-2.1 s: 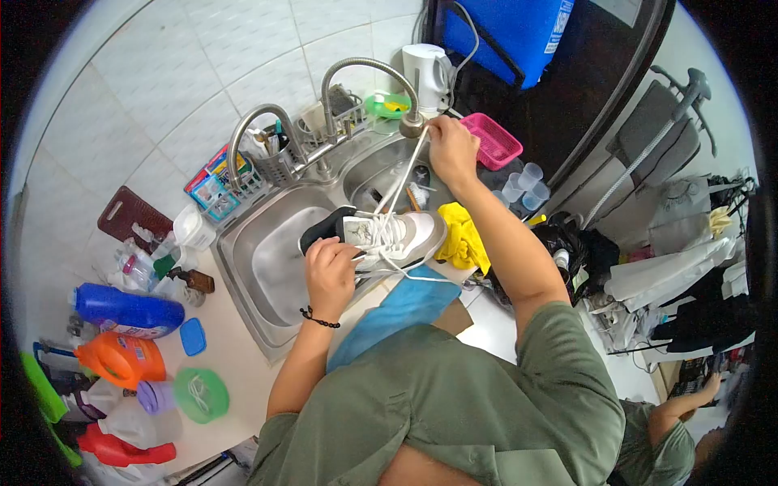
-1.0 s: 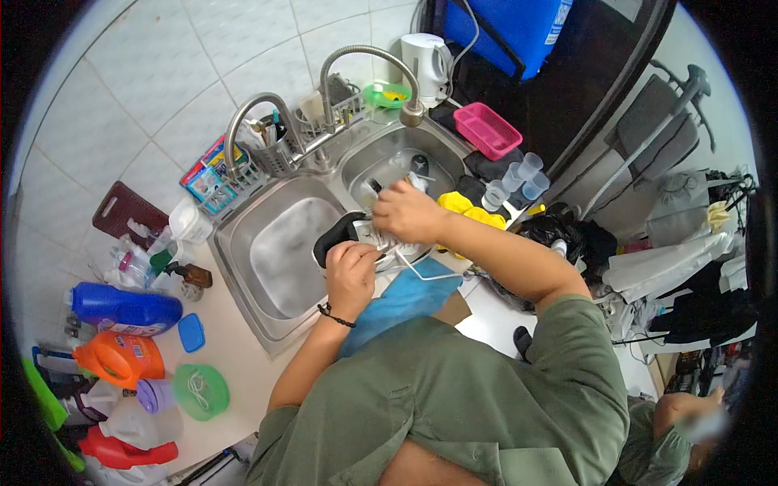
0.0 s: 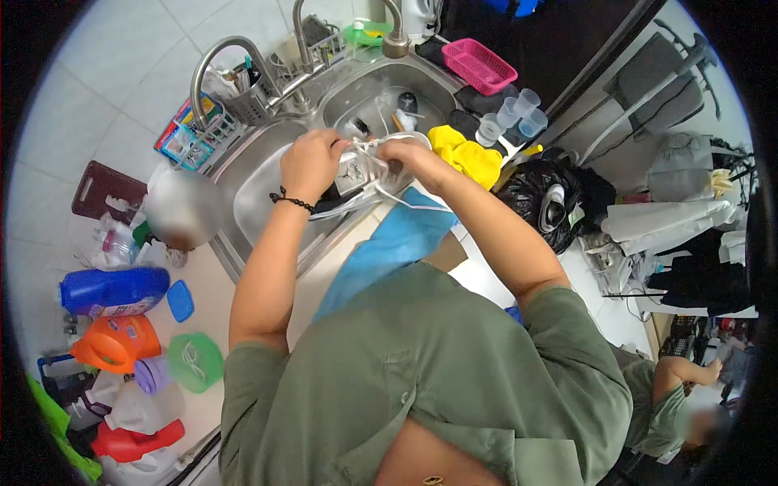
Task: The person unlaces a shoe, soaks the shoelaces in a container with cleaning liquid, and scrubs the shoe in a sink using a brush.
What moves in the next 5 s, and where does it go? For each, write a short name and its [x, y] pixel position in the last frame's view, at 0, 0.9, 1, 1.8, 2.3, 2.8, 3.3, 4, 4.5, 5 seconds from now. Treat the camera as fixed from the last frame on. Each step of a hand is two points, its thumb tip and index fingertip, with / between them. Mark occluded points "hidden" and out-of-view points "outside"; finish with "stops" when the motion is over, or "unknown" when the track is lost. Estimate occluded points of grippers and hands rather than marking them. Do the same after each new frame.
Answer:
white and black sneaker: [359, 174] [381, 165] [385, 172] [400, 168] [379, 167] [393, 168] [395, 167] [390, 165] [391, 168] [364, 163]
white shoelace: [370, 170] [376, 159] [386, 152] [393, 157] [410, 172] [388, 158] [383, 154] [385, 153] [388, 151] [394, 162]
left hand: [349, 144]/[338, 145] [365, 157]/[357, 159] [360, 157]/[353, 159] [382, 174]/[372, 176] [354, 146]/[340, 151] [370, 163]/[356, 167] [375, 168]/[366, 159] [376, 164]/[362, 157] [383, 165]/[372, 161] [351, 137]/[343, 139]
right hand: [376, 152]/[375, 163] [388, 168]/[393, 167] [389, 171]/[395, 168] [388, 183]/[397, 174] [412, 205]/[413, 203] [379, 182]/[391, 168] [377, 179]/[386, 176] [381, 174]/[389, 171] [384, 167]/[394, 163] [419, 154]/[423, 142]

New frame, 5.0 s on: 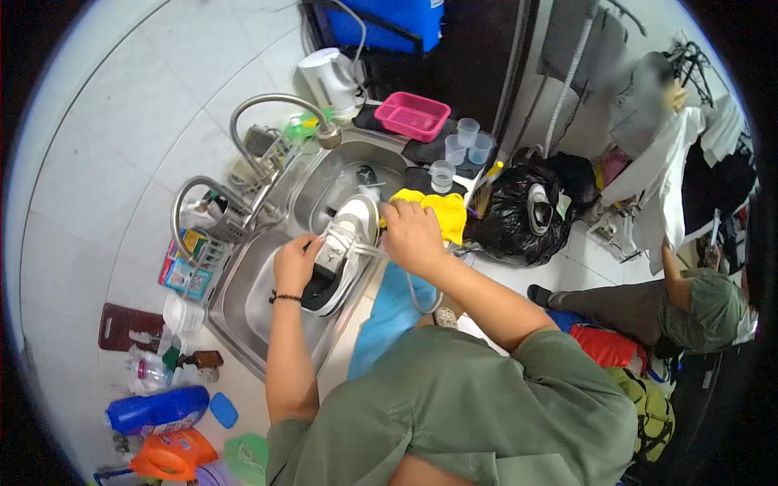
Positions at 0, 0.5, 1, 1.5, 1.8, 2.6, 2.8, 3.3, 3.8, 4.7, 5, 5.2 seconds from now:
white and black sneaker: [339, 255] [340, 261] [348, 268] [361, 256] [367, 254] [348, 274] [350, 271] [368, 269] [366, 270] [366, 259] [365, 260] [375, 258]
white shoelace: [362, 248] [391, 261] [385, 276] [397, 285] [368, 242] [377, 298] [378, 292] [369, 247] [365, 264] [357, 239] [375, 256] [376, 251]
left hand: [320, 238]/[315, 240] [341, 278]/[330, 261] [338, 289]/[334, 284] [348, 291]/[347, 286] [339, 294]/[336, 289] [332, 304]/[336, 296] [339, 305]/[341, 297] [344, 306]/[342, 301] [321, 268]/[313, 249] [351, 265]/[341, 271] [335, 257]/[329, 261] [345, 252]/[338, 255]
right hand: [381, 233]/[380, 221] [347, 255]/[336, 252] [345, 255]/[340, 247] [357, 276]/[352, 274] [387, 173]/[376, 156] [370, 281]/[362, 275] [354, 266]/[350, 254] [373, 147]/[369, 140] [353, 263]/[358, 249] [365, 253]/[374, 250] [394, 260]/[396, 266] [382, 250]/[384, 262]

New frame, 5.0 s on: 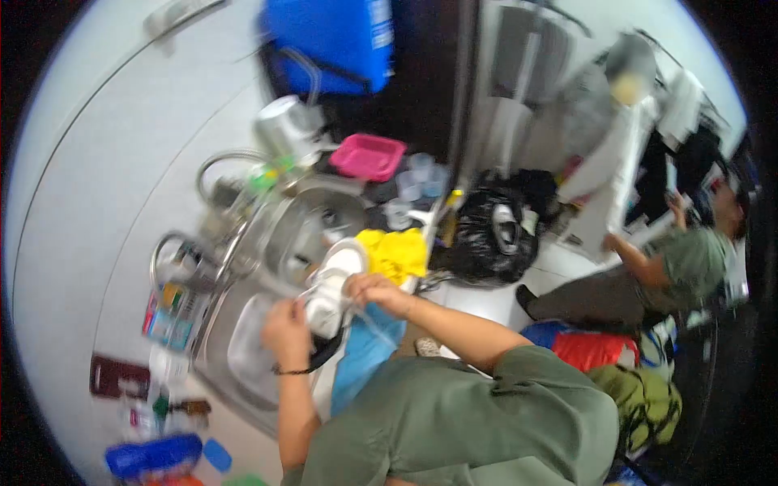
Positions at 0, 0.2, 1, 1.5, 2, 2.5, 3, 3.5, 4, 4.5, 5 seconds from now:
white and black sneaker: [331, 301] [339, 299] [323, 293] [336, 298] [339, 300] [331, 297] [322, 295] [313, 299] [301, 300] [311, 297] [291, 301]
white shoelace: [339, 296] [340, 292] [353, 280] [328, 284] [338, 286] [330, 285] [352, 280] [339, 279] [324, 293] [334, 308] [323, 322]
left hand: [302, 301]/[297, 305] [311, 296]/[305, 299] [295, 294]/[288, 301] [319, 303]/[311, 308] [327, 303]/[319, 301] [316, 298]/[311, 297] [300, 290]/[296, 292] [289, 287]/[287, 289] [312, 315]/[306, 305] [319, 314]/[308, 306] [301, 322]/[289, 326]
right hand: [357, 299]/[360, 304] [345, 291]/[350, 301] [409, 252]/[405, 274] [332, 294]/[338, 284] [349, 307]/[348, 286] [338, 285]/[341, 280] [453, 271]/[455, 276] [410, 216]/[407, 224] [322, 276]/[315, 273] [324, 293]/[319, 293] [305, 309]/[299, 301]

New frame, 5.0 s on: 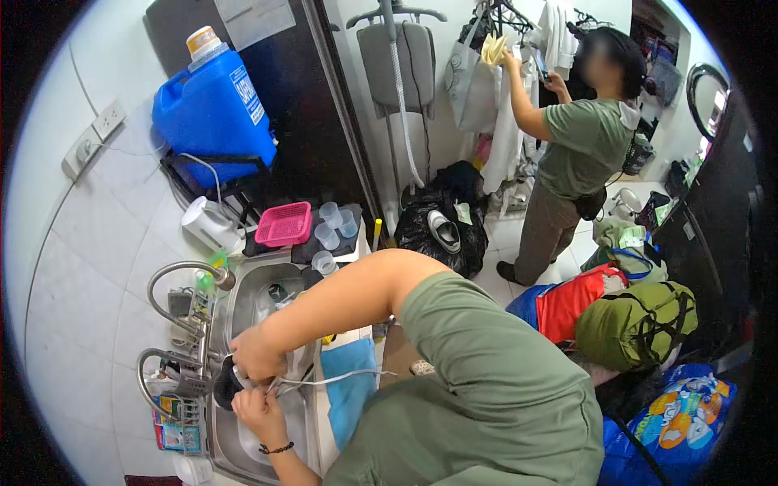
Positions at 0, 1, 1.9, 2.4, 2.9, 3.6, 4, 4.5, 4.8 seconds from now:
white and black sneaker: [259, 374] [276, 370] [282, 387] [285, 382] [282, 386] [273, 383] [275, 384] [280, 372] [283, 375]
white shoelace: [294, 383] [270, 356] [259, 324] [288, 359] [278, 347] [267, 356] [260, 359] [262, 345] [266, 351]
left hand: [274, 389]/[266, 396] [279, 395]/[275, 400] [293, 402]/[290, 407] [302, 389]/[296, 391] [264, 381]/[257, 384] [255, 386]/[253, 395] [265, 383]/[260, 392] [276, 384]/[267, 389] [277, 387]/[263, 374]
right hand: [274, 377]/[268, 373] [233, 277]/[238, 274] [199, 227]/[201, 224] [292, 349]/[288, 348] [289, 360]/[294, 353] [278, 361]/[278, 351] [271, 356]/[267, 351] [276, 354]/[277, 349] [273, 353]/[270, 349]

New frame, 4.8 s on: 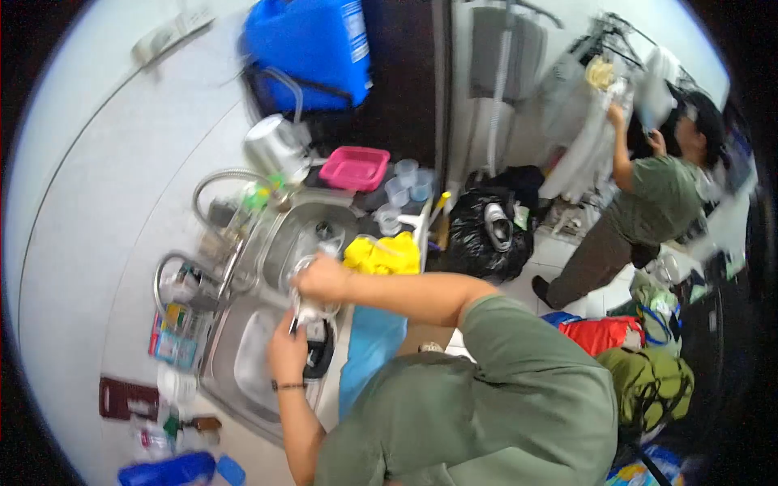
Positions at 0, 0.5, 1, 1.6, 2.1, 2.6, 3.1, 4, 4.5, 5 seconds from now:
white and black sneaker: [312, 317] [306, 308] [272, 306] [231, 312] [261, 315] [258, 325] [283, 324] [281, 341] [265, 345] [290, 348]
white shoelace: [301, 287] [303, 279] [280, 282] [265, 321] [262, 292] [269, 307] [270, 285] [260, 285] [272, 323] [273, 266]
left hand: [302, 328]/[291, 309] [284, 323]/[281, 301] [250, 329]/[253, 306] [220, 348]/[217, 324] [248, 337]/[249, 315] [239, 341]/[245, 319] [266, 339]/[270, 323] [260, 354]/[266, 340] [243, 351]/[248, 336] [268, 362]/[272, 349]
right hand: [309, 291]/[306, 286] [288, 257]/[287, 246] [303, 275]/[299, 269] [285, 321]/[280, 312] [245, 269]/[252, 262] [263, 284]/[247, 286] [241, 234]/[235, 234] [218, 186]/[215, 188] [258, 289]/[242, 296] [214, 164]/[210, 165]

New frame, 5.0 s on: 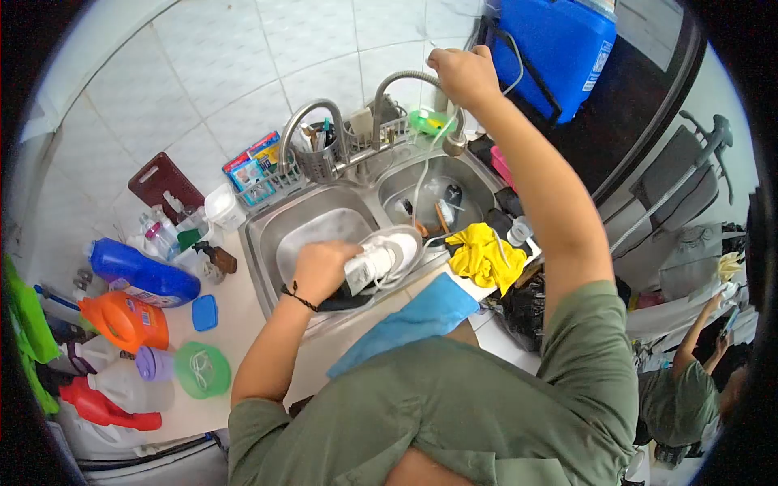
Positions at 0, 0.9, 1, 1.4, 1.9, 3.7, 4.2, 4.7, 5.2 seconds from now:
white and black sneaker: [373, 264] [390, 257] [388, 250] [397, 236] [392, 248] [397, 235] [378, 229] [342, 226] [333, 242]
white shoelace: [421, 188] [380, 217] [377, 212] [380, 153] [446, 199] [444, 168] [443, 250] [441, 265] [359, 248]
left hand: [344, 260]/[357, 252] [361, 244]/[372, 231] [362, 236]/[372, 224] [375, 222]/[374, 226] [370, 232]/[376, 221] [419, 252]/[406, 246] [392, 250]/[386, 243] [364, 246]/[355, 245] [341, 263]/[335, 260]
right hand: [440, 68]/[434, 66] [367, 193]/[369, 206] [359, 186]/[361, 200] outside [404, 119]/[422, 121] [430, 18]/[427, 12] [404, 231]/[394, 233] [367, 223]/[365, 219] [333, 240]/[333, 237]

